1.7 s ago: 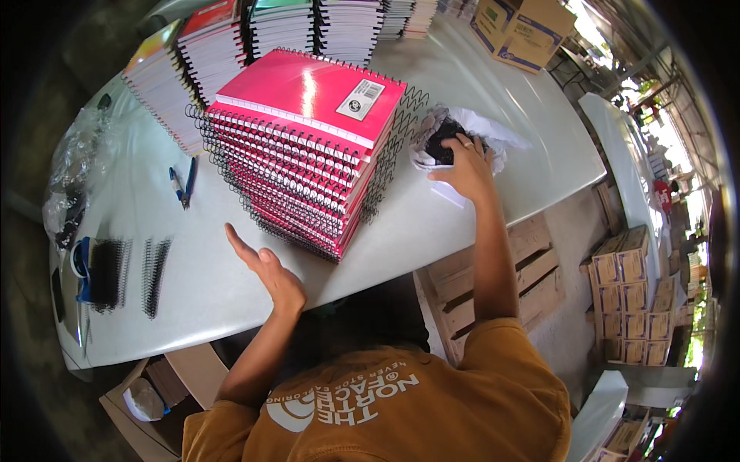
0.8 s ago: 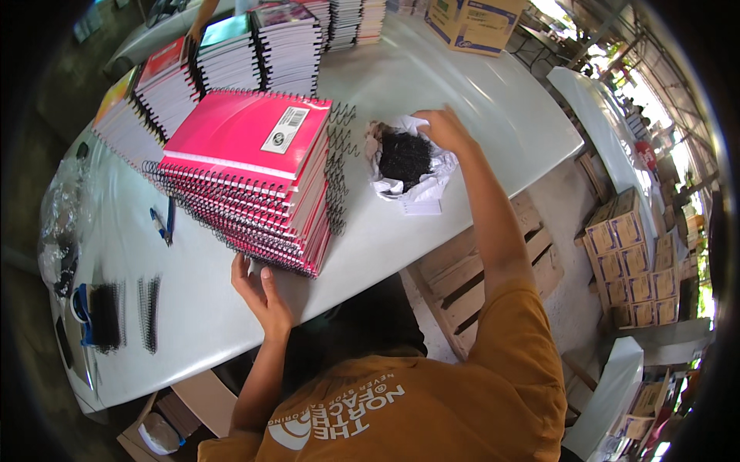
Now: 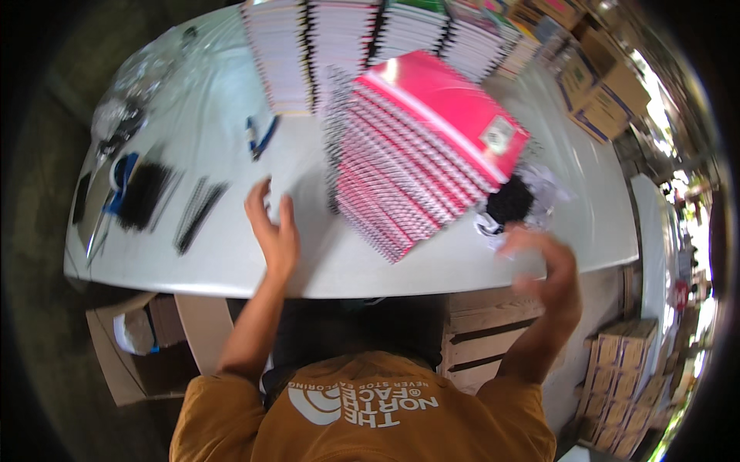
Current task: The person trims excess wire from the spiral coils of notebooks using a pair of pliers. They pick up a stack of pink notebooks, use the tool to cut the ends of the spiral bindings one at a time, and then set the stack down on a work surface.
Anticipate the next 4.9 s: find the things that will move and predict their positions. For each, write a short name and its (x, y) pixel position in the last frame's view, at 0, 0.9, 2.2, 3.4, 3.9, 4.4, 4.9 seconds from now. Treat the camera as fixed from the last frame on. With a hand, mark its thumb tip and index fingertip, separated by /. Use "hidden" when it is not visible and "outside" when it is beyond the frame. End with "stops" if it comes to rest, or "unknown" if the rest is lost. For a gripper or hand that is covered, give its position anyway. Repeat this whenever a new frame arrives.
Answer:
blue-handled cutting pliers: (259, 140) (287, 238) (338, 266) (336, 265) stops
left hand: (286, 199)/(267, 179) (302, 255)/(290, 240) (341, 245)/(371, 261) (338, 241)/(366, 261) (333, 238)/(360, 261) stops
right hand: (504, 283)/(505, 248) (339, 203)/(337, 191) (343, 216)/(347, 213) (345, 224)/(351, 224) (340, 223)/(338, 217) (340, 219)/(343, 215) (336, 215)/(335, 218)

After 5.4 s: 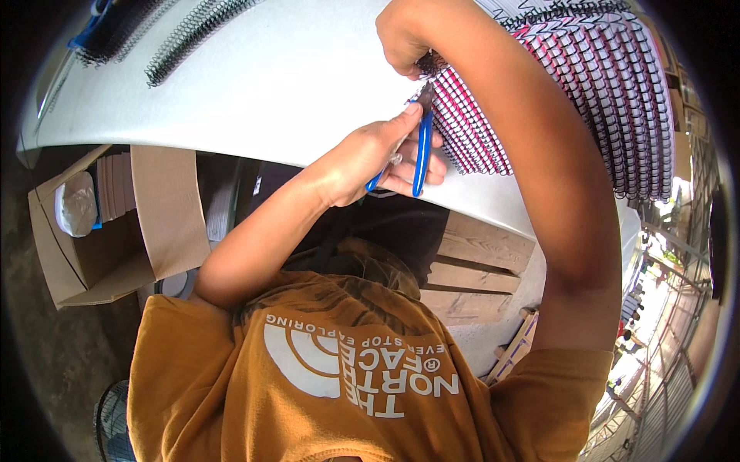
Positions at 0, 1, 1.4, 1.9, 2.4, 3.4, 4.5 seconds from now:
blue-handled cutting pliers: (416, 133) (417, 123) (425, 121) (438, 115) (438, 119) (450, 119) (465, 118)
bunch of black wire offcuts: (430, 64) (443, 53) (450, 49) (460, 42) (463, 45) (475, 37) (488, 33)
left hand: (412, 99)/(437, 143) (415, 99)/(438, 143) (424, 88)/(448, 138) (434, 76)/(463, 126) (441, 87)/(456, 135) (449, 78)/(474, 133) (456, 68)/(496, 132)
right hand: (425, 77)/(424, 75) (437, 68)/(444, 67) (443, 63)/(450, 62) (452, 64)/(449, 63) (452, 57)/(453, 55) (470, 52)/(473, 51) (473, 52)/(487, 46)

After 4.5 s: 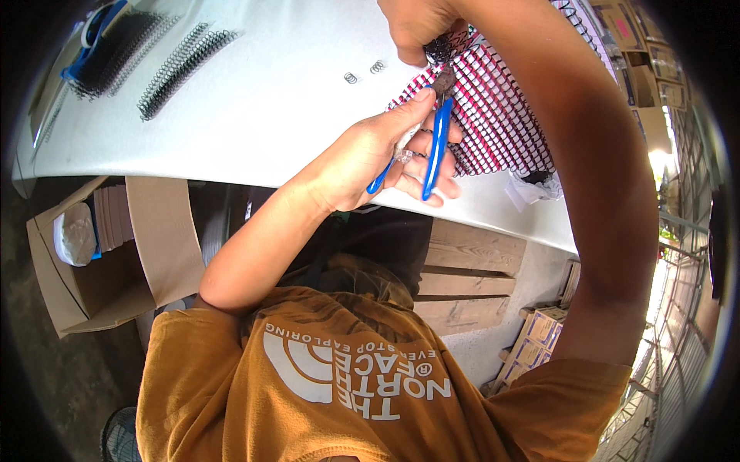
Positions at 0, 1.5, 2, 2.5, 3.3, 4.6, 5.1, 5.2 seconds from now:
blue-handled cutting pliers: (429, 128) (449, 113) (457, 117) (469, 114) (481, 103) (495, 107) (504, 97) (508, 90)
bunch of black wire offcuts: (444, 46) (474, 32) (488, 23) (495, 17) (503, 19) (475, 21) (458, 8) (453, 4)
left hand: (415, 84)/(460, 137) (428, 77)/(481, 138) (444, 78)/(487, 135) (459, 70)/(490, 135) (458, 53)/(505, 122) (481, 51)/(521, 123) (487, 31)/(539, 115) (492, 18)/(544, 104)
right hand: (431, 66)/(446, 59) (444, 32)/(453, 24) (466, 49)/(474, 35) (454, 23)/(462, 11) (474, 29)/(479, 13) (465, 18)/(467, 5) (443, 1)/outside outside

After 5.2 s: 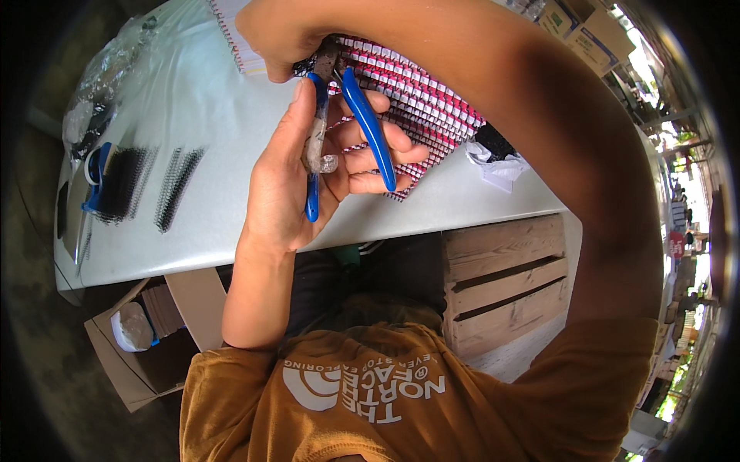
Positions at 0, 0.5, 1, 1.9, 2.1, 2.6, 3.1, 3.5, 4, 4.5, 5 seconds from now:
blue-handled cutting pliers: (336, 119) (338, 119) (341, 158) (287, 238) (266, 219) (356, 208) (276, 180) (265, 186) (302, 137) (320, 119) (319, 134)
bunch of black wire offcuts: (304, 65) (286, 63) (270, 29) hidden hidden hidden hidden hidden hidden hidden hidden
left hand: (286, 83)/(383, 102) (284, 86)/(385, 104) (276, 127)/(387, 150) (270, 227)/(305, 232) (263, 214)/(285, 212) (343, 212)/(344, 192) (271, 191)/(264, 169) (258, 197)/(260, 174) (256, 121)/(331, 119) (270, 83)/(369, 98) (293, 90)/(370, 131)
right hand: (283, 68)/(298, 48) (267, 62)/(288, 38) (243, 15)/outside (524, 126)/(529, 116) (455, 187)/(465, 172) (373, 308)/(368, 300) (422, 297)/(422, 291) (537, 161)/(523, 144) (514, 165)/(524, 114) (395, 48)/(390, 27) (385, 60)/(385, 28)

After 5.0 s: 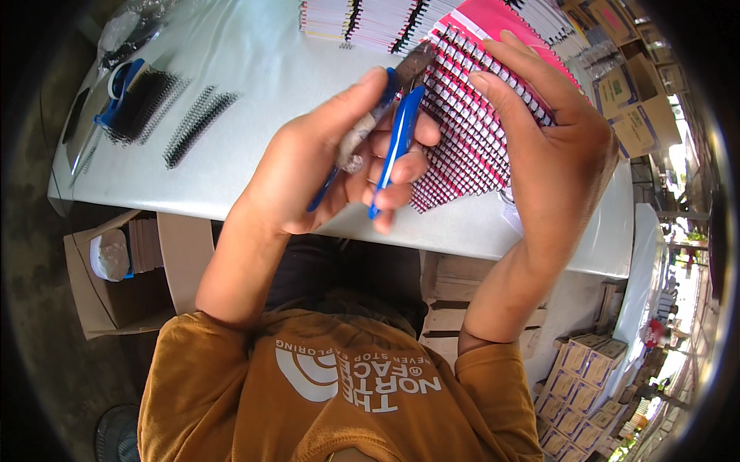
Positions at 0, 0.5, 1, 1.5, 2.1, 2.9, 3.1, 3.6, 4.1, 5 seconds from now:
blue-handled cutting pliers: (385, 125) (394, 101) (386, 108) (383, 115) (367, 156) (371, 162) (375, 134) (371, 141) (358, 168) (353, 164)
stack of pink spiral notebooks: (476, 110) (473, 108) (463, 103) (457, 102) (460, 103) (453, 106) (448, 108) (441, 111) (440, 113) (453, 118)
left hand: (378, 70)/(435, 141) (408, 105)/(391, 128) (370, 89)/(419, 147) (395, 126)/(367, 135) (348, 112)/(414, 161) (343, 119)/(420, 163) (378, 137)/(371, 160) (377, 145)/(377, 169) (338, 132)/(396, 173) (336, 128)/(392, 163)
right hand: (483, 80)/(494, 49) (469, 94)/(489, 47) (452, 93)/(490, 31) (454, 113)/(484, 42) (457, 119)/(482, 41) (457, 123)/(480, 40) (456, 126)/(480, 43) (446, 136)/(472, 43) (454, 133)/(473, 43) (473, 147)/(608, 101)

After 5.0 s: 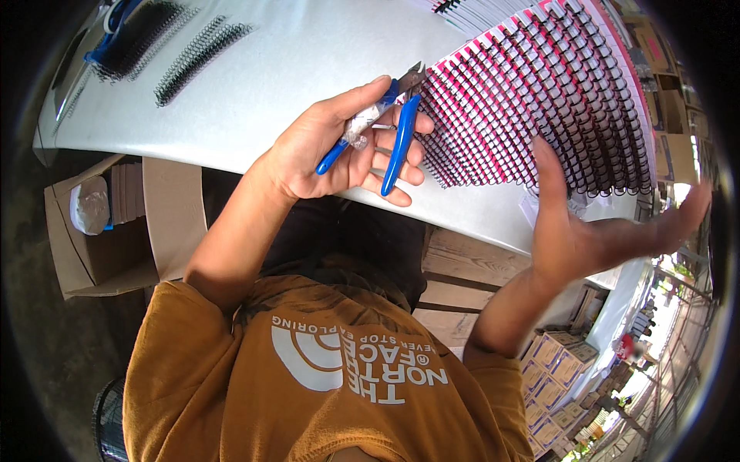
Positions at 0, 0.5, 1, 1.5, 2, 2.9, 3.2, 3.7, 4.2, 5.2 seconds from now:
blue-handled cutting pliers: (386, 121) (385, 134) (387, 129) (381, 131) (379, 131) (382, 121) (375, 146) (363, 148) (382, 125) (383, 121)
stack of pink spiral notebooks: (534, 102) (533, 102) (531, 105) (532, 109) (530, 110) (525, 111) (526, 110) (527, 113) (529, 115) (521, 121)
left hand: (373, 76)/(431, 129) (372, 82)/(426, 142) (381, 86)/(419, 138) (375, 88)/(420, 139) (374, 91)/(409, 144) (390, 127)/(365, 134) (372, 113)/(397, 154) (355, 109)/(396, 153) (377, 128)/(381, 154) (378, 128)/(373, 158)
right hand: (538, 136)/(697, 162) (480, 151)/(551, 148) (478, 151)/(544, 149) (477, 153)/(539, 150) (457, 145)/(536, 148) (441, 144)/(541, 150) (439, 146)/(545, 161) (436, 151)/(537, 164) (422, 154)/(508, 158) (414, 154)/(502, 153)

